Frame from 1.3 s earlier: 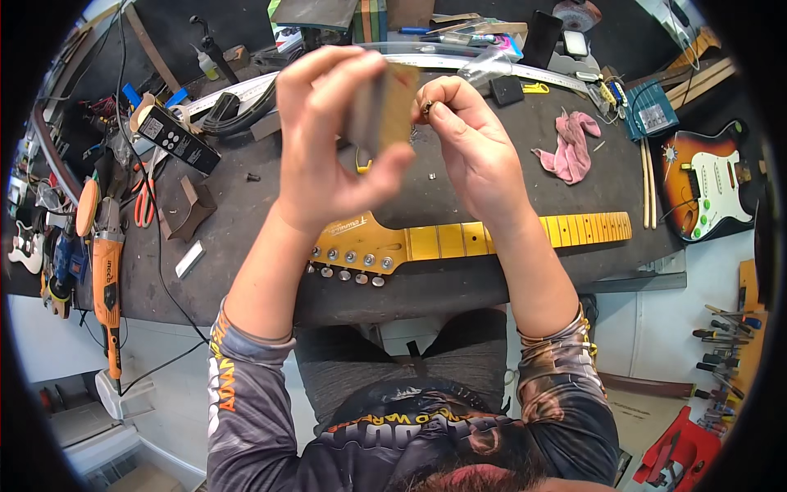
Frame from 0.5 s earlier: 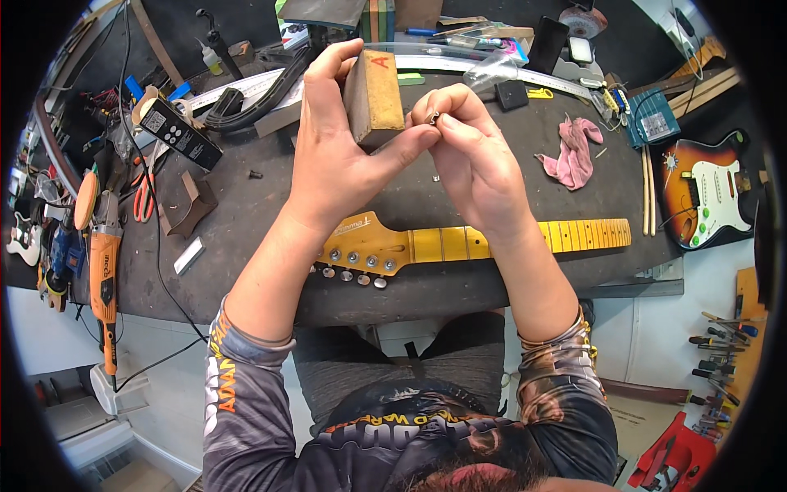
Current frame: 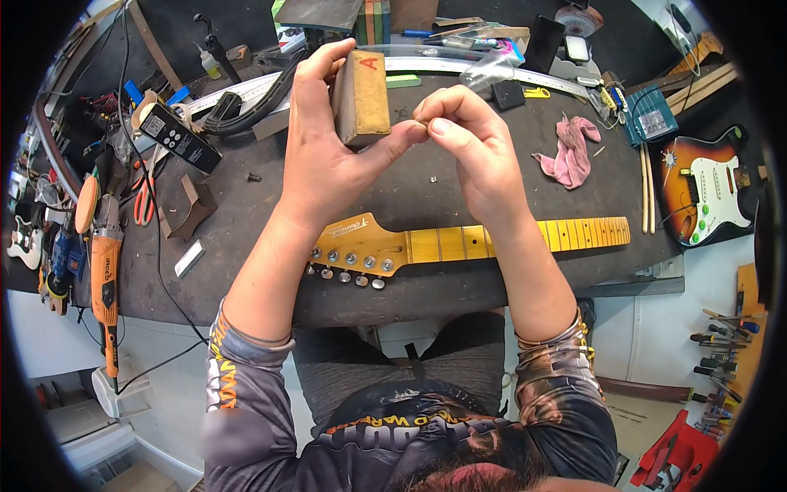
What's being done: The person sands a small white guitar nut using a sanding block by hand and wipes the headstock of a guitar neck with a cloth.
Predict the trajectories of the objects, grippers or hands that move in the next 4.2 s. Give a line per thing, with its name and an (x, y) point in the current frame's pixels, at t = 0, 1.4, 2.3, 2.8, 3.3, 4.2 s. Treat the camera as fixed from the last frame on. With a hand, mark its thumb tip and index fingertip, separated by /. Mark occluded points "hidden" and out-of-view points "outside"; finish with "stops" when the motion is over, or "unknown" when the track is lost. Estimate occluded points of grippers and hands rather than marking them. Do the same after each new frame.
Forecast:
wedge-shaped sanding block marked with a red A: (363, 98) (361, 92) (364, 93) (436, 177) (371, 91) (424, 161)
left hand: (417, 129)/(350, 43) (419, 141)/(370, 46) (410, 126)/(377, 49) (456, 248)/(469, 114) (412, 131)/(384, 29) (461, 218)/(482, 117)
right hand: (432, 118)/(424, 118) (421, 136)/(415, 129) (429, 128)/(418, 130) (435, 127)/(414, 117) (434, 117)/(422, 107) (442, 105)/(422, 97)

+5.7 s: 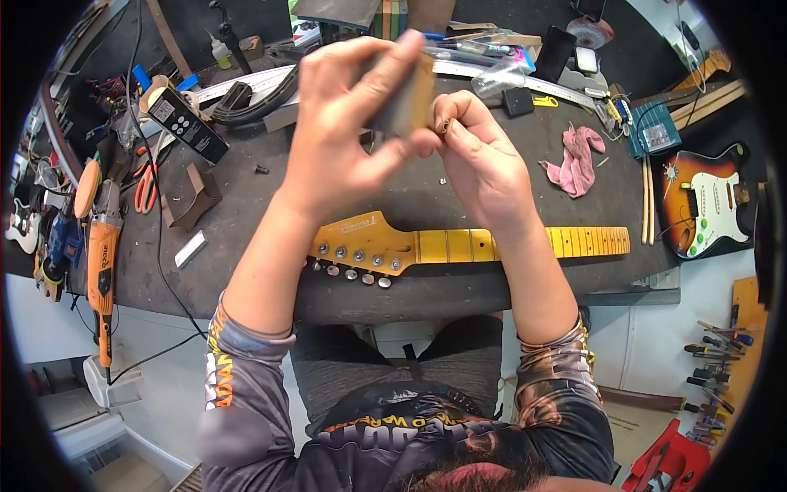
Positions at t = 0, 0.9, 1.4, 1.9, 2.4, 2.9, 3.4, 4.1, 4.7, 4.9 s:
wedge-shaped sanding block marked with a red A: (396, 96) (451, 174) (384, 81) (388, 90) (379, 86) (386, 86) (420, 141) (408, 121) (386, 85) (442, 163)
small round metal guitar part: (445, 125) (440, 125) (438, 125) (427, 122) (423, 116) (437, 112) hidden hidden (433, 120) (434, 111)
left hand: (440, 143)/(416, 34) (476, 232)/(494, 132) (425, 121)/(391, 26) (432, 123)/(380, 38) (422, 112)/(373, 35) (438, 131)/(396, 36) (458, 190)/(452, 80) (443, 164)/(428, 57) (425, 116)/(403, 31) (458, 200)/(466, 95)
right hand: (457, 119)/(433, 107) (458, 124)/(439, 115) (440, 122)/(440, 120) (436, 115)/(420, 115) (432, 115)/(418, 109) (446, 109)/(434, 106) (445, 114)/(426, 108) (443, 115)/(423, 104) (448, 118)/(427, 110) (446, 110)/(426, 105)

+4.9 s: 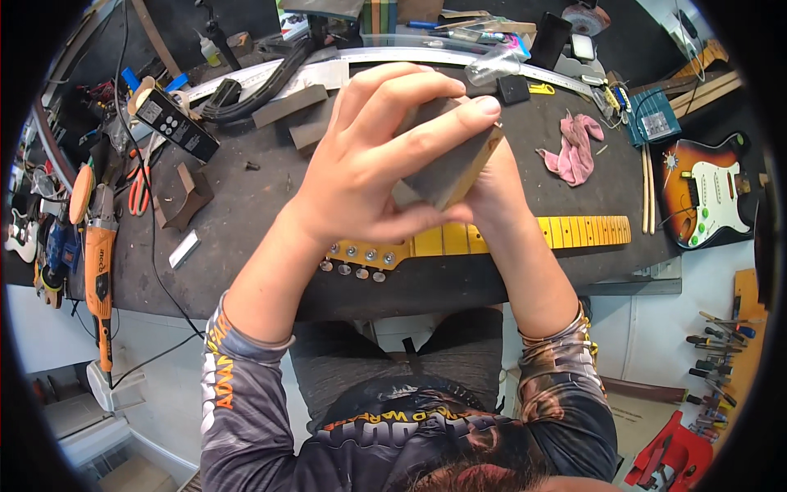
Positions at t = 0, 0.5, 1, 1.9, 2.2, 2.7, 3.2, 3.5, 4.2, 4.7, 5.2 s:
wedge-shaped sanding block marked with a red A: (445, 150) (354, 30) (454, 145) (440, 129) (427, 118) (372, 69) (394, 67) (386, 72) (396, 59) (424, 102) (384, 67)
small round metal guitar part: (435, 96) (439, 73) hidden hidden hidden (461, 94) (456, 81) (462, 82) (468, 75) (454, 83) (453, 90)
left hand: (461, 190)/(470, 78) outside (462, 186)/(490, 97) (436, 173)/(472, 103) (435, 157)/(451, 79) (395, 104)/(395, 24) (327, 46)/(390, 21) (325, 42)/(374, 29) (352, 35)/(408, 26) (471, 162)/(401, 18) (447, 122)/(349, 15)
right hand: (448, 95)/(426, 90) (454, 64)/(443, 73) (469, 78)/(457, 75) (475, 84)/(463, 82) (478, 83)/(466, 83) (479, 90)/(468, 91) (472, 78)/(455, 77) (481, 74)/(465, 71) (483, 72)/(468, 66) (466, 81)/(454, 77) (470, 83)/(455, 81)

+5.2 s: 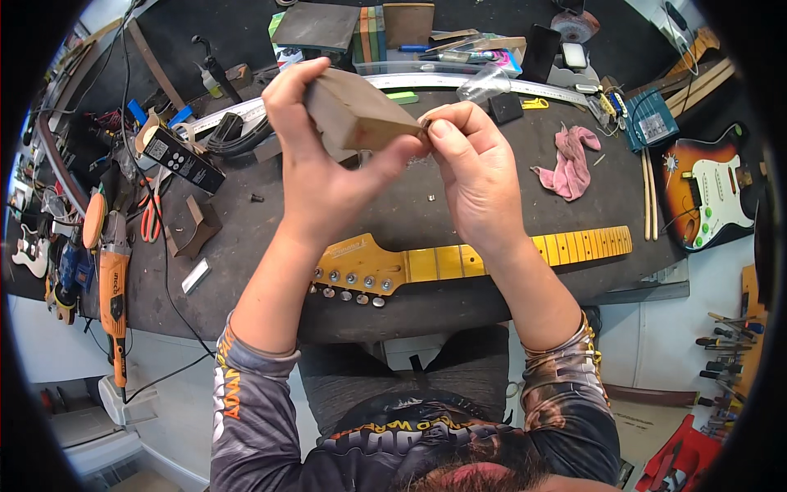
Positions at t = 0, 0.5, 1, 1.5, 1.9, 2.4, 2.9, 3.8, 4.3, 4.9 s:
wedge-shaped sanding block marked with a red A: (359, 111) (397, 150) (353, 105) (394, 149) (387, 139) (382, 140) (351, 107) (380, 134) (340, 110) (339, 95)
left hand: (424, 157)/(323, 63) (436, 158)/(341, 66) (415, 142)/(315, 59) (442, 181)/(335, 71) (438, 171)/(335, 69) (437, 177)/(324, 73) (410, 135)/(323, 58) (418, 146)/(339, 50) (412, 141)/(296, 51) (401, 130)/(307, 48)
right hand: (441, 117)/(429, 115) (437, 119)/(425, 118) (440, 121)/(426, 120) (436, 120)/(422, 118) (437, 118)/(423, 116) (441, 115)/(421, 117) (433, 123)/(421, 123) (424, 136)/(431, 129) (437, 124)/(423, 125) (431, 128)/(420, 128)

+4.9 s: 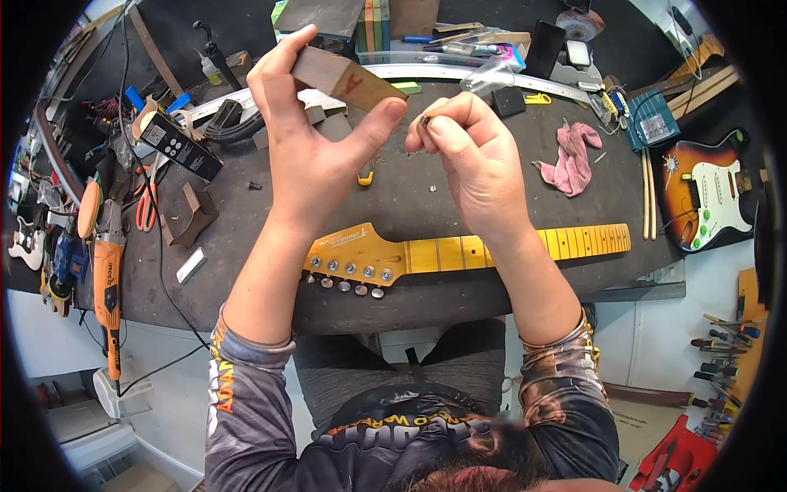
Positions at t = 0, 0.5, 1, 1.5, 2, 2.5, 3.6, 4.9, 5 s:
wedge-shaped sanding block marked with a red A: (346, 80) (353, 81) (391, 123) (360, 91) (363, 88) (366, 90) (362, 91) (400, 128) (350, 91)
left hand: (408, 118)/(315, 31) (404, 109)/(315, 34) (429, 141)/(341, 38) (407, 114)/(323, 37) (408, 113)/(329, 36) (408, 113)/(334, 37) (404, 113)/(331, 33) (447, 162)/(352, 36) (421, 138)/(326, 36)

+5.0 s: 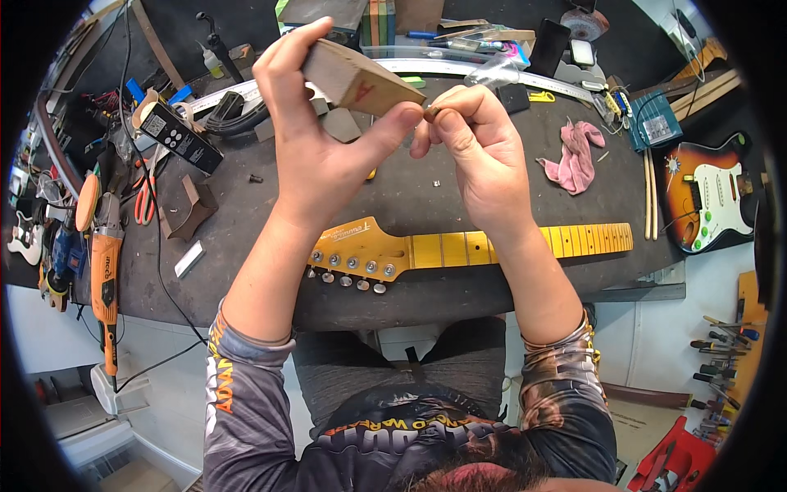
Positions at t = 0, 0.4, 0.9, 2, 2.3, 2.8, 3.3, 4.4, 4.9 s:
wedge-shaped sanding block marked with a red A: (359, 81) (374, 94) (392, 99) (420, 423) (439, 448) (399, 415) (446, 459) (416, 433) (436, 465)
small round metal guitar part: (432, 113) (440, 111) hidden hidden hidden (461, 425) hidden (459, 411) hidden
left hand: (430, 131)/(336, 25) (441, 146)/(338, 26) (438, 133)/(355, 21) (448, 441)/(412, 403) (461, 460)/(436, 439) (446, 426)/(392, 396) (465, 462)/(437, 454) (460, 450)/(411, 428) (462, 471)/(422, 461)
right hand: (452, 111)/(440, 112) (451, 109)/(439, 111) (453, 107)/(439, 108) (450, 397)/(448, 395) (461, 412)/(458, 408) (468, 426)/(465, 423) (469, 418)/(464, 416) (470, 410)/(461, 407) (459, 411)/(450, 410)

